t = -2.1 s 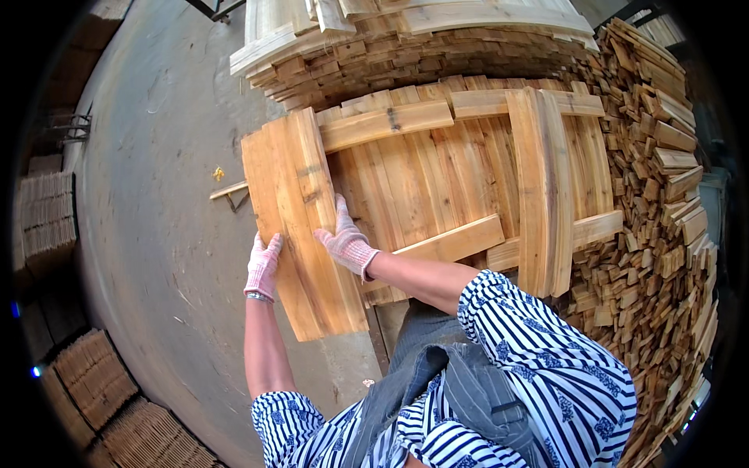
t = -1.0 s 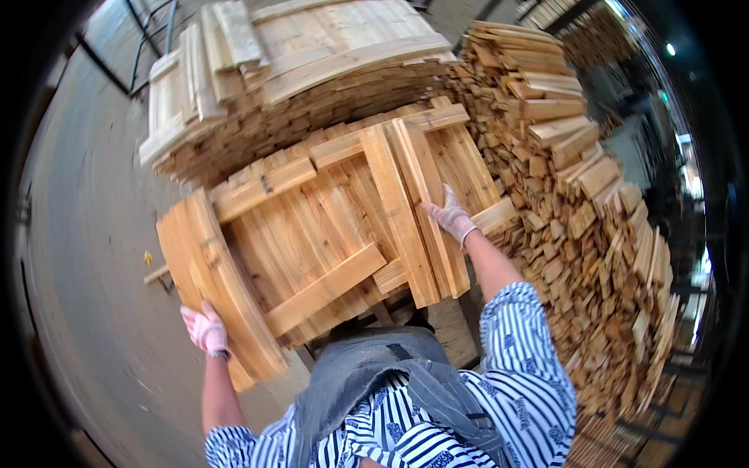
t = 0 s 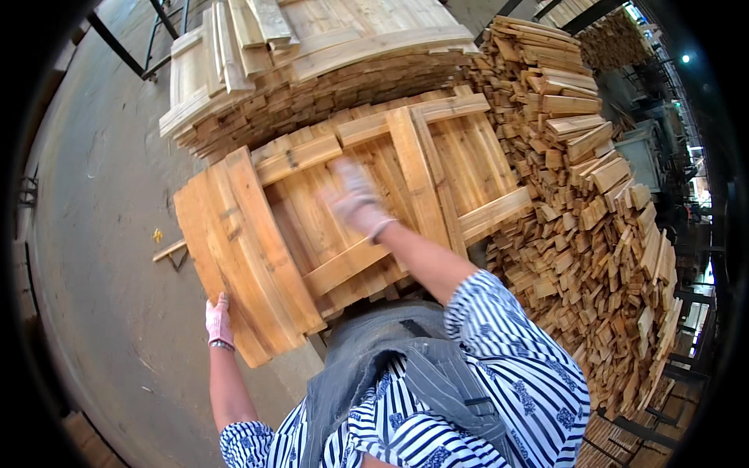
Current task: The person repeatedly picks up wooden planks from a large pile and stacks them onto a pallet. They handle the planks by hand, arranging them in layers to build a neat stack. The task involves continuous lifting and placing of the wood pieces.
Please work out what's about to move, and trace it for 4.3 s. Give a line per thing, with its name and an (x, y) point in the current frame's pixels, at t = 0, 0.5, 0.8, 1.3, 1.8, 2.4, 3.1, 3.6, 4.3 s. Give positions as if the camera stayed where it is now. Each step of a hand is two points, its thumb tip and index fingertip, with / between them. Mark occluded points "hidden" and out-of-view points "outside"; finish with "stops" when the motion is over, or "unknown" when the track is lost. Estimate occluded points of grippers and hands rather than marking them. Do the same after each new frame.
small bunch of narrow wooden slats: (428, 181) (452, 179) (407, 202) (303, 226) (315, 220) (281, 213) stops
bundle of mixed-width wooden planks: hidden hidden hidden hidden hidden (655, 295) (655, 295) (671, 336) (642, 367)
left hand: (220, 293)/(215, 292) (246, 260)/(215, 262) (249, 252)/(217, 256) (254, 255)/(221, 257) (250, 258)/(217, 261) (288, 222)/(269, 212) (501, 226)/(505, 205) (650, 332)/(667, 314) (647, 356)/(633, 368)
right hand: (328, 193)/(345, 170) (439, 167)/(461, 154) (397, 209)/(424, 174) (297, 222)/(320, 194) (307, 215)/(316, 201) (339, 238)/(350, 207) (641, 361)/(663, 362) (655, 338)/(665, 330) (619, 398)/(636, 392)

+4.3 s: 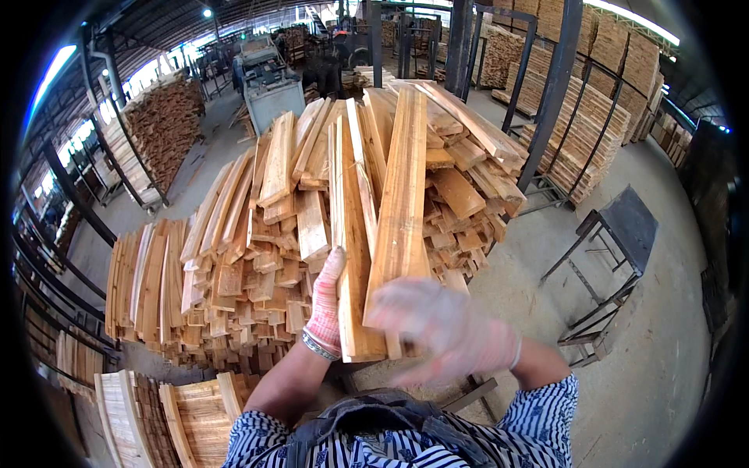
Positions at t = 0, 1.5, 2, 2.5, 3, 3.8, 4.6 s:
bundle of mixed-width wooden planks: (377, 228) (138, 431) outside outside outside outside outside
left hand: (336, 247)/(386, 243) outside/(161, 462) outside outside outside outside outside
right hand: (400, 341)/(393, 293) (198, 454)/(185, 445) outside outside/(226, 450) (224, 467)/(220, 448) outside outside

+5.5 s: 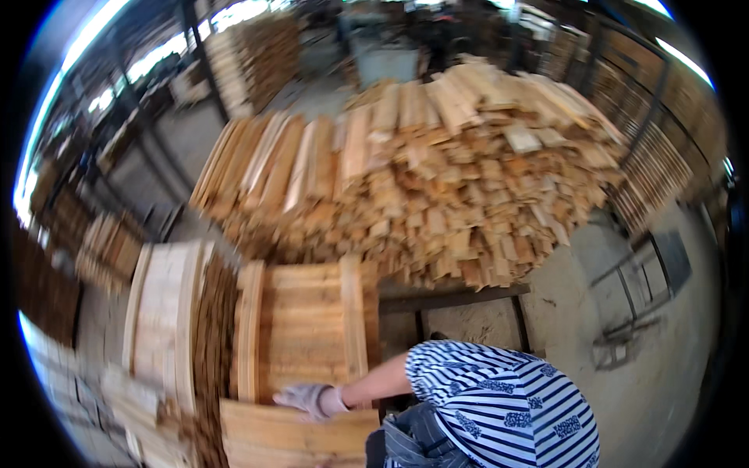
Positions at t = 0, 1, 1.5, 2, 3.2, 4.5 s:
thick bundle of reddish wooden planks: (509, 96) (509, 96) (573, 97) (583, 112) (585, 120) (569, 179)
left hand: (316, 456)/(284, 460) (520, 193)/(537, 177) (575, 112)/(553, 103) (576, 115)/(558, 106) (580, 113)/(576, 120) (563, 189)/(547, 181)
right hand: (299, 420)/(277, 396) (629, 142)/(612, 147) (600, 124)/(592, 140) (599, 126)/(595, 145) (602, 130)/(591, 134) (588, 229)/(571, 216)

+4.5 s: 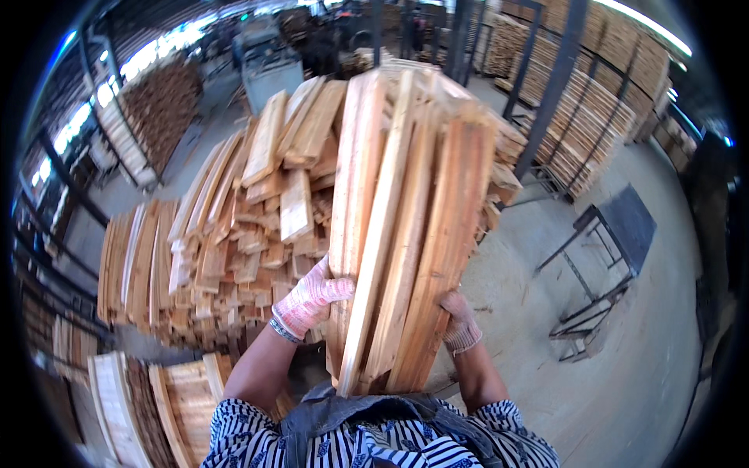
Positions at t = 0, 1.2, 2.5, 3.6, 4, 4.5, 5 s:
thick bundle of reddish wooden planks: (400, 234) outside outside outside outside outside outside
left hand: (351, 284)/(361, 247) outside outside outside stops
right hand: (443, 298)/(427, 271) outside/(152, 457) (221, 448)/(217, 430) outside/(212, 465) outside (223, 442)/(212, 424) (216, 436)/(200, 413)

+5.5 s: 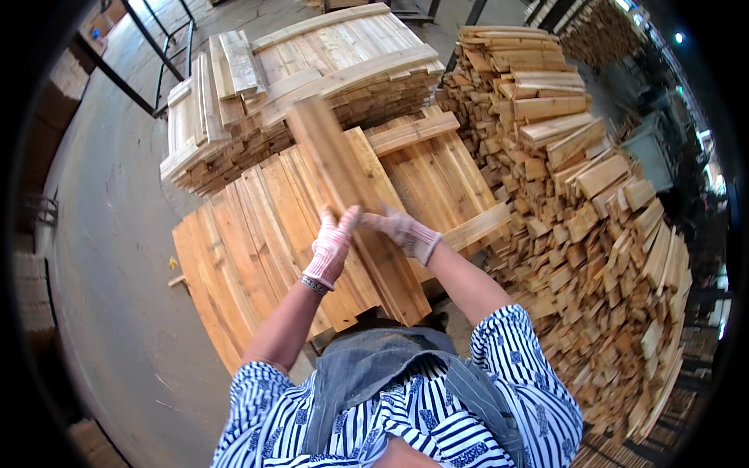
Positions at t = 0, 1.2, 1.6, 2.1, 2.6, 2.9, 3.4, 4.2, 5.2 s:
thick bundle of reddish wooden planks: (357, 216) (386, 200) (403, 190) (414, 195) stops
bundle of yellowish wooden planks: hidden hidden hidden (664, 268) (664, 268) (664, 268) (656, 264) (638, 308) (608, 310)
left hand: (341, 213)/(323, 206) (340, 236)/(309, 208) (333, 237)/(300, 209) (335, 226)/(312, 194) (418, 192)/(408, 173) (609, 295)/(640, 266) (644, 297)/(672, 278) (606, 376)/(645, 366) (638, 323)/(628, 319)
right hand: (351, 220)/(360, 206) (404, 200)/(412, 164) (418, 179)/(433, 157) (390, 213)/(407, 188) (601, 349)/(614, 345) (660, 324)/(679, 304) (660, 314)/(672, 289) (645, 394)/(662, 389) (637, 372)/(630, 355)

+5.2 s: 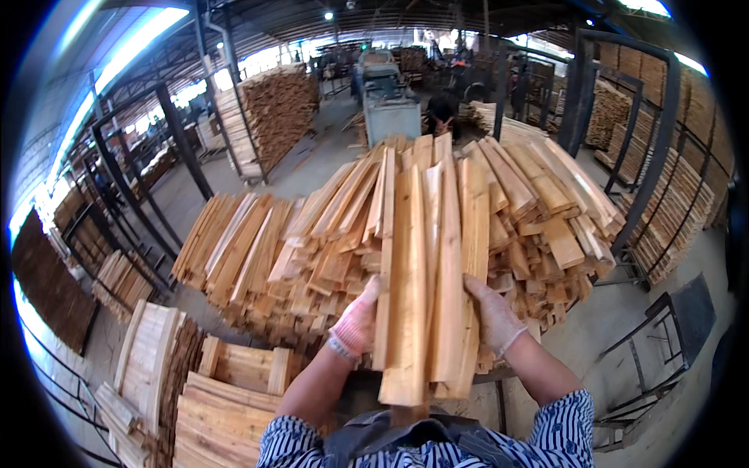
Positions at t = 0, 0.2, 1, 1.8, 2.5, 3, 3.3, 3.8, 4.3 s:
bundle of yellowish wooden planks: (428, 278) (420, 275) (174, 333) (214, 445) (255, 426) (247, 420) (246, 421) (215, 433) (243, 425)
left hand: (381, 291)/(400, 286) (380, 292)/(382, 273) (212, 440)/(184, 407) (192, 451)/(191, 452) (221, 450)/(224, 462) (230, 456)/(230, 452) (229, 461)/(225, 454) (184, 431)/(195, 425) (246, 437)/(222, 449)
right hand: (459, 296)/(447, 291) (453, 290)/(452, 285) (216, 405)/(213, 359) (210, 451)/(208, 425) (234, 391)/(238, 379) (245, 396)/(230, 374) (243, 394)/(238, 372) (209, 439)/(211, 434) (252, 423)/(236, 393)

